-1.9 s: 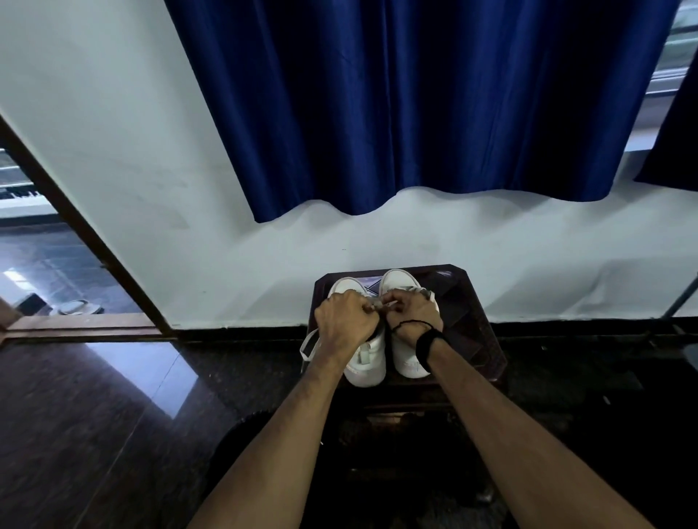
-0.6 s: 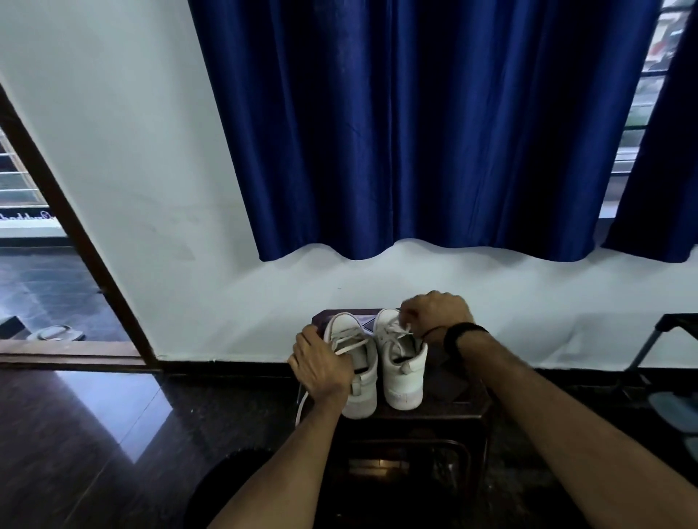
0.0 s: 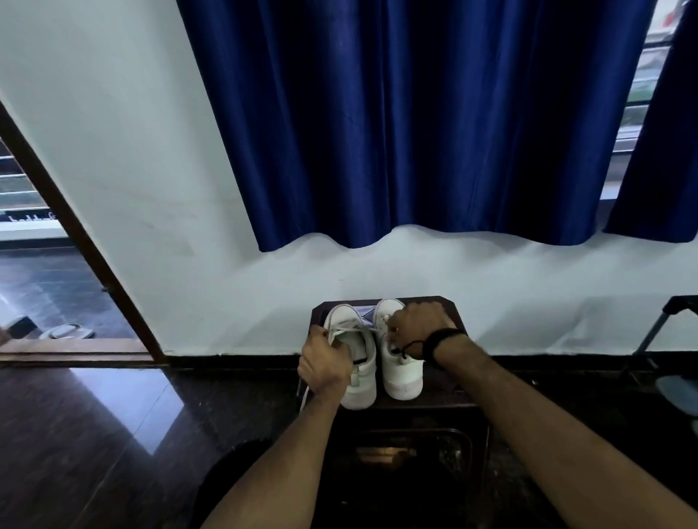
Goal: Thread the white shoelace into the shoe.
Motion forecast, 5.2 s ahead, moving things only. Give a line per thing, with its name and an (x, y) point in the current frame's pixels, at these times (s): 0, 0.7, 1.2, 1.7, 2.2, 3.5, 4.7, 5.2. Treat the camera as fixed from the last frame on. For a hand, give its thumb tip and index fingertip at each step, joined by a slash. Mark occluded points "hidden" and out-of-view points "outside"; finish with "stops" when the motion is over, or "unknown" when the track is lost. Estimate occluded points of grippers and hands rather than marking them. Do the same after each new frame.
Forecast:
white shoelace: (350, 326) (347, 325) (339, 331) (340, 330) (340, 323) (336, 275) (334, 275) (345, 294)
left hand: (335, 346)/(330, 337) (333, 308)/(324, 312) (304, 200)/(313, 206) (318, 189)/(333, 176) (334, 150)/(335, 156) (337, 119)/(340, 122) (319, 114)/(321, 116) (241, 234)/(241, 242)
right hand: (390, 330)/(393, 318) (390, 287)/(402, 307) (388, 216)/(384, 232) (360, 188)/(356, 195) (344, 152)/(347, 162) (333, 366)/(328, 334) (343, 244)/(316, 266) (352, 262)/(342, 270)

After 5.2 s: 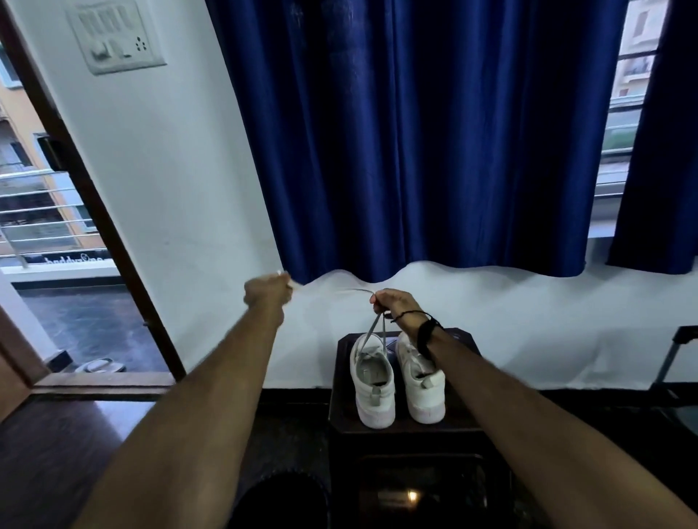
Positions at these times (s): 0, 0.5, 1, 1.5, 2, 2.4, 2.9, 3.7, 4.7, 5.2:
white shoelace: (373, 324) (370, 327) (369, 328) (372, 334) (367, 336) (369, 335) (366, 347) (366, 357) (369, 356) (374, 353)
left hand: (284, 273)/(283, 280) (358, 284)/(379, 291) (374, 319)/(380, 321) (375, 319)/(369, 323) (371, 325)/(369, 327) (381, 319)/(371, 322) (369, 363)/(369, 369) (354, 368)/(368, 364) (362, 369)/(358, 359) (364, 364)/(369, 341)
right hand: (379, 296)/(371, 303) (369, 287)/(366, 298) (373, 286)/(372, 299) (389, 331)/(392, 334) (352, 322)/(363, 316) (361, 330)/(358, 338) (373, 347)/(374, 355) (381, 375)/(378, 374) (378, 361)/(378, 362) (383, 363)/(380, 358)

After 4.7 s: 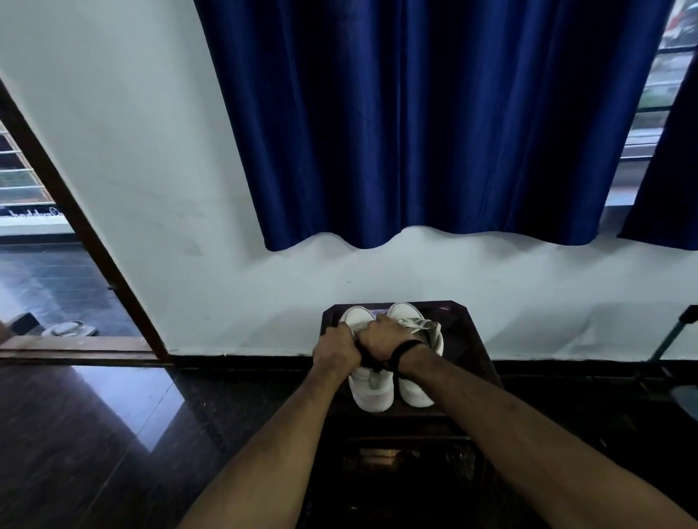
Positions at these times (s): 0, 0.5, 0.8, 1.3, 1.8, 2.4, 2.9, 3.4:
white sneaker: (368, 360) (369, 360) (370, 360) (369, 360) (365, 360) (368, 356) (438, 321) outside
white sneaker: (416, 354) (416, 354) (416, 354) (416, 354) (414, 355) (413, 351) (486, 329) outside
white shoelace: (358, 333) (363, 330) (367, 327) (364, 331) (363, 337) (369, 339) (443, 304) outside
left hand: (349, 346)/(345, 335) (352, 342)/(357, 316) (358, 337)/(364, 325) (358, 345)/(363, 338) (380, 370)/(368, 361) (378, 403)/(380, 368) (434, 365)/(450, 343) outside
right hand: (368, 339)/(367, 339) (373, 341)/(369, 335) (382, 334)/(383, 326) (376, 342)/(380, 328) (401, 345)/(401, 339) (412, 381)/(410, 355) (474, 360)/(480, 336) outside

